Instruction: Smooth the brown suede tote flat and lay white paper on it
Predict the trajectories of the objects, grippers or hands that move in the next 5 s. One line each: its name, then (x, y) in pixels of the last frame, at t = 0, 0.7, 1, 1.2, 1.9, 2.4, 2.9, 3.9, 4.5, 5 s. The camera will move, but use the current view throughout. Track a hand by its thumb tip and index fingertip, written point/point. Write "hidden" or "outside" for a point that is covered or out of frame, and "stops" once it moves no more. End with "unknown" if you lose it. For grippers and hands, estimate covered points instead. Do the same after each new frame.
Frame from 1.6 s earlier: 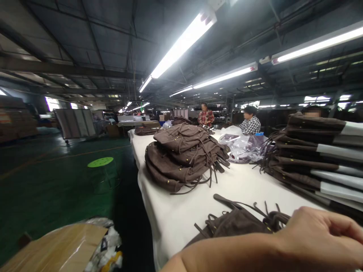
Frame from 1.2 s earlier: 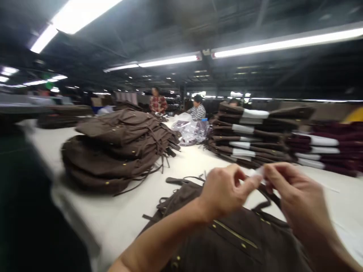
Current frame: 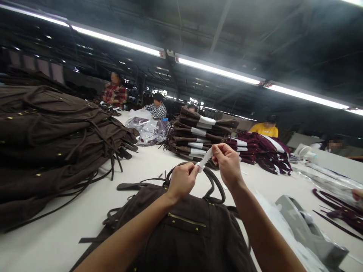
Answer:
brown suede tote bag: (181, 240) (182, 240) (179, 245) (182, 243) (181, 264) outside outside (192, 239) (184, 240) (192, 244)
small white tie strip: (205, 159) (206, 159) (210, 148) (200, 149) (199, 172) stops
left hand: (199, 168)/(197, 176) (205, 170)/(208, 171) (191, 166)/(195, 161) (180, 163)/(184, 160) (177, 182)/(173, 181) unknown
right hand: (214, 144)/(214, 149) (210, 148)/(211, 154) (216, 131)/(219, 138) (218, 144)/(220, 145) (207, 182)/(206, 179) outside/(271, 268) outside outside/(264, 246) outside outside

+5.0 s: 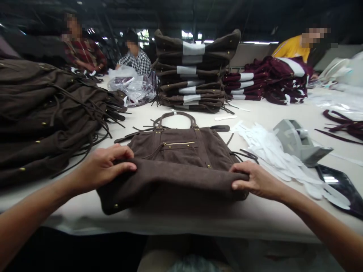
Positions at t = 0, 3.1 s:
left hand: (132, 165)/(127, 165) (152, 164)/(157, 162)
right hand: (228, 186)/(231, 182) (212, 174)/(215, 168)

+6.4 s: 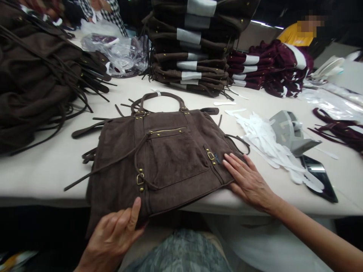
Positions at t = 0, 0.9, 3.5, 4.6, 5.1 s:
brown suede tote bag: (164, 162) (173, 138) (177, 132) (171, 141) (170, 140)
left hand: (141, 216)/(138, 201) (113, 162)/(134, 149) unknown
right hand: (228, 182)/(223, 162) (233, 160)/(221, 151) (229, 149)/(235, 148) (240, 161)/(238, 147) (241, 147)/(237, 134)

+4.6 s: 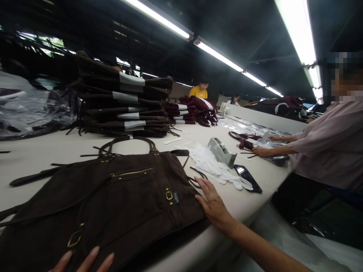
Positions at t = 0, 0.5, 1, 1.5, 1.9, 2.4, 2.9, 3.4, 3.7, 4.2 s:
brown suede tote bag: (119, 208) (113, 214) (112, 221) (109, 227) (116, 224) (123, 221) (129, 218) (134, 218) (128, 220) (117, 222)
right hand: (198, 194)/(193, 181) (193, 183)/(187, 171) (171, 197)/(172, 183) (72, 271)/(48, 251) outside (87, 249)/(71, 241) (95, 246)/(82, 236) (98, 245)/(88, 236) (99, 245)/(90, 233) (142, 196)/(153, 178)

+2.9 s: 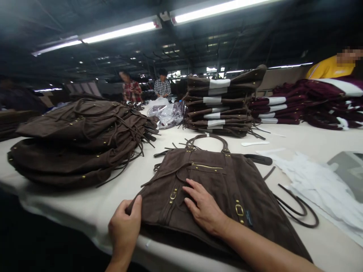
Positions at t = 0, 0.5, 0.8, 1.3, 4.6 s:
brown suede tote bag: (205, 196) (209, 199) (205, 198) (197, 194) (186, 193)
left hand: (138, 197)/(132, 208) (140, 202)/(158, 187) (177, 180)/(178, 164) (170, 183)/(164, 168) (178, 222)/(196, 221)
right hand: (186, 200)/(181, 189) (188, 201)/(183, 192) (188, 201)/(184, 191) (216, 186)/(227, 174) unknown

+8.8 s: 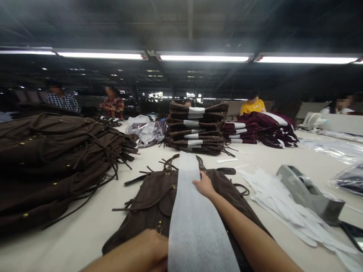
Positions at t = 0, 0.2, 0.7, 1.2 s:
long white paper sheet: (194, 219) (197, 219) (190, 212) (192, 210)
right hand: (195, 182)/(197, 173) (192, 182)/(195, 172) (193, 183)/(197, 169) (192, 176)/(190, 169)

